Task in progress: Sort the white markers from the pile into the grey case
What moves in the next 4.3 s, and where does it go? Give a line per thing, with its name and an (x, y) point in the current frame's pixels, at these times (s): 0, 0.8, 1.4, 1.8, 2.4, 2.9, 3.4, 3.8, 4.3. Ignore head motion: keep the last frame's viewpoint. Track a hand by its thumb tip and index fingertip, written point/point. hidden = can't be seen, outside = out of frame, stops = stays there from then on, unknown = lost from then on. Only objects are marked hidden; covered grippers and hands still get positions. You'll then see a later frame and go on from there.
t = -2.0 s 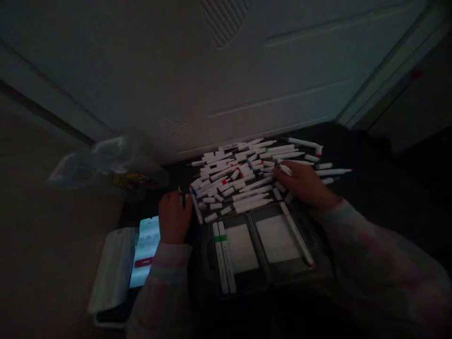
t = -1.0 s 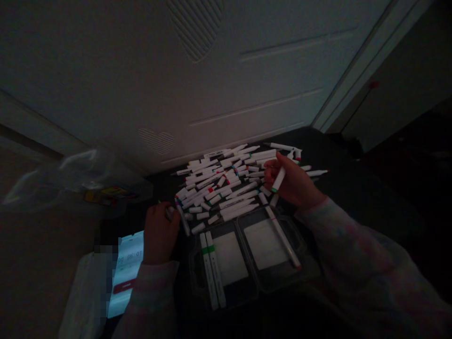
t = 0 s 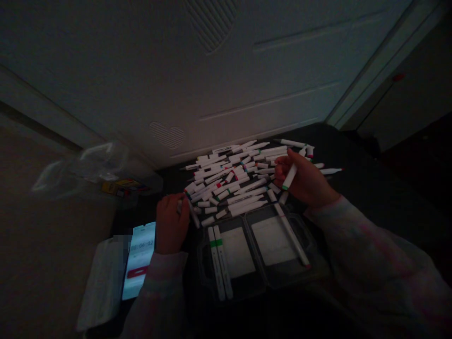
left hand: (186, 200)/(185, 197) (192, 192)/(192, 187) (195, 180)/(198, 182) (195, 183)/(198, 185) (184, 158)/(189, 150) (190, 158)/(191, 150) (197, 182)/(202, 177) (203, 182)/(207, 181) (211, 186)/(212, 190)

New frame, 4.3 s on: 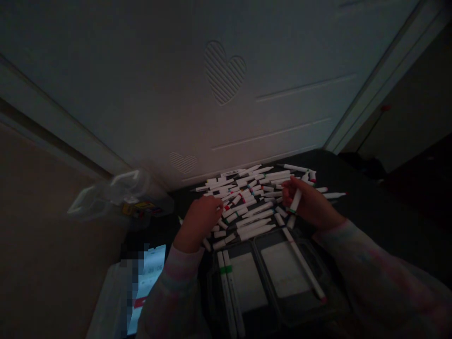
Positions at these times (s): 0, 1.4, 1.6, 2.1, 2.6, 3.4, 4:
left hand: (221, 209)/(222, 213) (234, 219)/(230, 221) (234, 217)/(231, 218) (240, 214)/(239, 216) (237, 214)/(237, 218) (242, 216)/(244, 214) (253, 222)/(260, 217)

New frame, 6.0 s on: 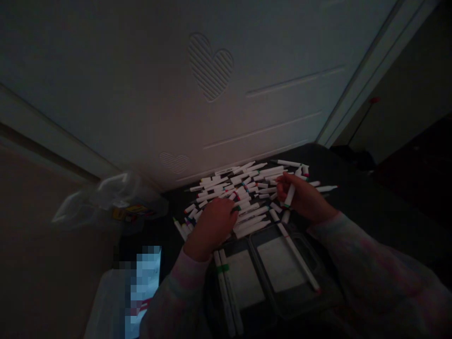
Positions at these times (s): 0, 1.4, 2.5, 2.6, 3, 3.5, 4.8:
white marker with dark tip: hidden hidden (205, 178) (195, 181) (207, 197) (217, 204) (207, 178)
left hand: (237, 213)/(236, 209) (215, 198)/(214, 195) (196, 192)/(202, 190) (183, 192)/(192, 193) (196, 199)/(197, 204) (208, 196)/(200, 199) (206, 192)/(207, 188)

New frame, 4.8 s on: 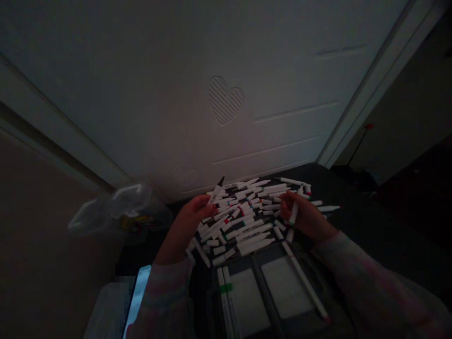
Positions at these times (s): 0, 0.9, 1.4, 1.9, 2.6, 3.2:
white marker with green band: (294, 214) (293, 215) (294, 215) (294, 214) (294, 212) (283, 223)
white marker with dark tip: (215, 192) (214, 207) (215, 208) hidden hidden hidden
left hand: (215, 205)/(215, 202) (207, 211)/(212, 203) (208, 212)/(213, 205) (214, 218)/(220, 215) (215, 219)/(218, 217) (221, 215)/(216, 210)
right hand: (285, 193)/(281, 199) (284, 193)/(281, 200) (284, 194)/(281, 200) (284, 193)/(282, 200) (285, 192)/(281, 199) (271, 204)/(264, 218)

